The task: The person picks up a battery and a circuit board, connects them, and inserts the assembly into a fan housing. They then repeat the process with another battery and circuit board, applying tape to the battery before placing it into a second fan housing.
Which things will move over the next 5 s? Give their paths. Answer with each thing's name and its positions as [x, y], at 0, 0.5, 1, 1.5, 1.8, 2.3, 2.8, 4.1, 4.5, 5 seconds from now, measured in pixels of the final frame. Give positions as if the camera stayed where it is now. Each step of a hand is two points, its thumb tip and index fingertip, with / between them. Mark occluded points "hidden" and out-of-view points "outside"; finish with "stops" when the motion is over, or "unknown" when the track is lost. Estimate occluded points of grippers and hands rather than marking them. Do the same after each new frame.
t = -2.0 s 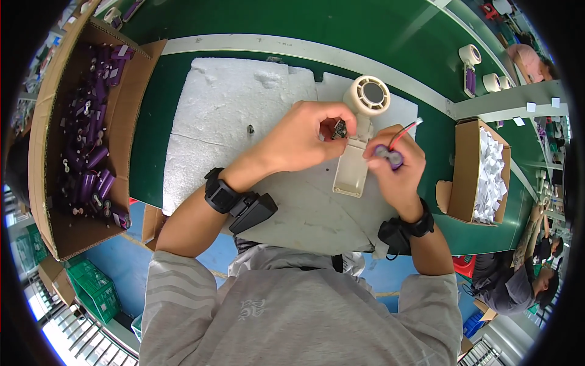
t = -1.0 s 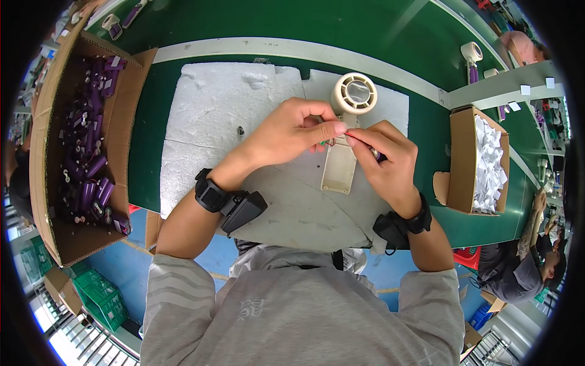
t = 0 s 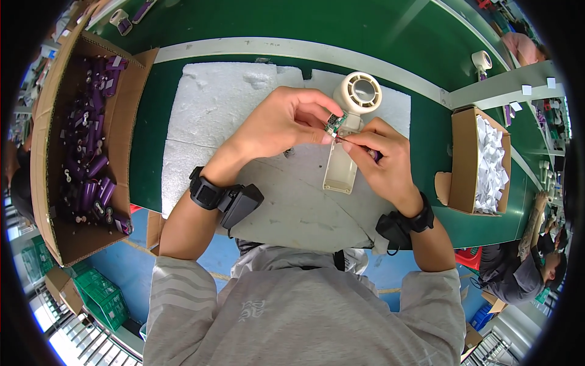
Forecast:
small green circuit board: [334, 124] [331, 127] [347, 125] [351, 130] [353, 131] [352, 130] [351, 131] stops
purple battery pack with wires: [376, 156] [376, 154] [378, 148] [377, 148] [376, 148] [378, 145] [384, 145] [378, 150] stops
left hand: [328, 142]/[339, 120] [329, 147]/[338, 123] [332, 136]/[353, 114] [331, 137]/[347, 121] [331, 138]/[347, 122] [337, 140]/[347, 123] [336, 145]/[336, 128] [338, 149]/[339, 118] [338, 148]/[339, 118] [338, 141]/[351, 129]
right hand: [347, 146]/[345, 137] [348, 144]/[347, 137] [349, 140]/[356, 123] [348, 138]/[357, 116] [349, 138]/[356, 115] [350, 135]/[356, 116] [359, 132]/[363, 125] [352, 138]/[354, 125] [354, 137]/[356, 125] [355, 137]/[361, 126]

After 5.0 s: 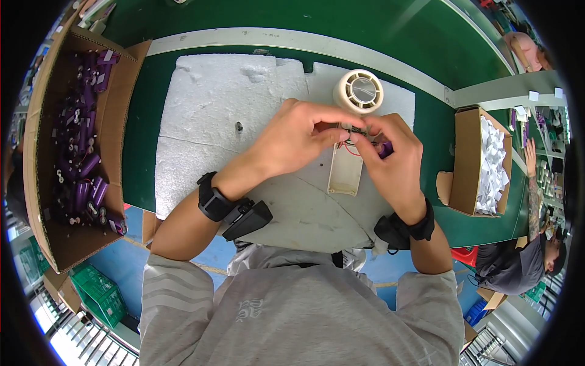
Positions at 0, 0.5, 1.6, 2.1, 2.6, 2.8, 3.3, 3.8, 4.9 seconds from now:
white handheld fan housing: [352, 128] [345, 118] [340, 108] [340, 111] [341, 112] [340, 112] [342, 110] [341, 111] [344, 115]
small green circuit board: [352, 131] [349, 123] [339, 114] [332, 115] [331, 114] [332, 114] [339, 114] [340, 115] [346, 118]
purple battery pack with wires: [385, 148] [382, 157] [370, 133] [366, 134] [361, 132] [364, 132] [377, 131] [376, 162] [345, 172]
left hand: [340, 138]/[354, 126] [333, 128]/[353, 118] [325, 123]/[344, 109] [320, 124]/[335, 108] [317, 124]/[335, 107] [317, 123]/[335, 107] [328, 123]/[343, 106] [330, 126]/[345, 107] [334, 127]/[344, 109]
right hand: [358, 134]/[365, 123] [365, 169]/[361, 130] [381, 143]/[383, 137] [377, 145]/[382, 144] [375, 147]/[376, 145] [382, 139]/[382, 135] [487, 150]/[491, 134] [368, 164]/[359, 122] [342, 197]/[340, 144]

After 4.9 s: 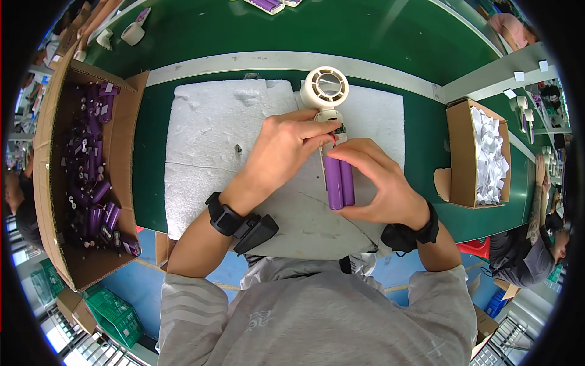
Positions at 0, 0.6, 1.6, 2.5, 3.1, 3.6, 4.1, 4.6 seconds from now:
white handheld fan housing: [332, 128] [330, 125] [321, 122] [321, 127] [340, 91] [435, 35] stops
purple battery pack with wires: [339, 181] [337, 169] [337, 160] [331, 161] [342, 117] [433, 49] stops
left hand: [327, 140]/[334, 122] [325, 139]/[339, 120] [325, 135]/[338, 121] [332, 159]/[337, 124] [335, 123]/[335, 91] [124, 82]/[117, 81] [121, 104]/[111, 100] [342, 127]/[342, 73]
right hand: [341, 205]/[331, 156] [343, 195]/[335, 159] [345, 186]/[337, 151] [340, 186]/[334, 136] [359, 130]/[368, 87] [351, 140]/[348, 123] [347, 134]/[345, 131] [362, 133]/[351, 140]

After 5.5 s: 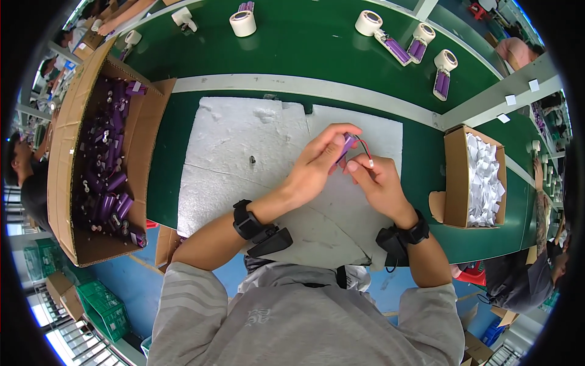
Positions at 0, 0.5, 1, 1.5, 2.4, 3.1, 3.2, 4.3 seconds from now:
purple battery pack with wires: [345, 149] [359, 155] [360, 155] [356, 152] [359, 159] [339, 145] [343, 148] [359, 153]
white handheld fan housing: [184, 19] [184, 19] [184, 19] [184, 19] [184, 19] [184, 19] [184, 19] [247, 8]
left hand: [344, 139]/[357, 131] [355, 153]/[371, 149] [357, 155]/[372, 151] [353, 151]/[370, 148] [358, 163]/[371, 151] [328, 131]/[331, 117] [334, 136]/[335, 121] [251, 15]/[240, 14]
right hand: [350, 165]/[349, 173] [353, 168]/[349, 175] [358, 170]/[355, 177] [353, 168]/[349, 174] [357, 171]/[352, 173] [392, 143]/[392, 123] [371, 151]/[376, 127] [346, 167]/[348, 137]

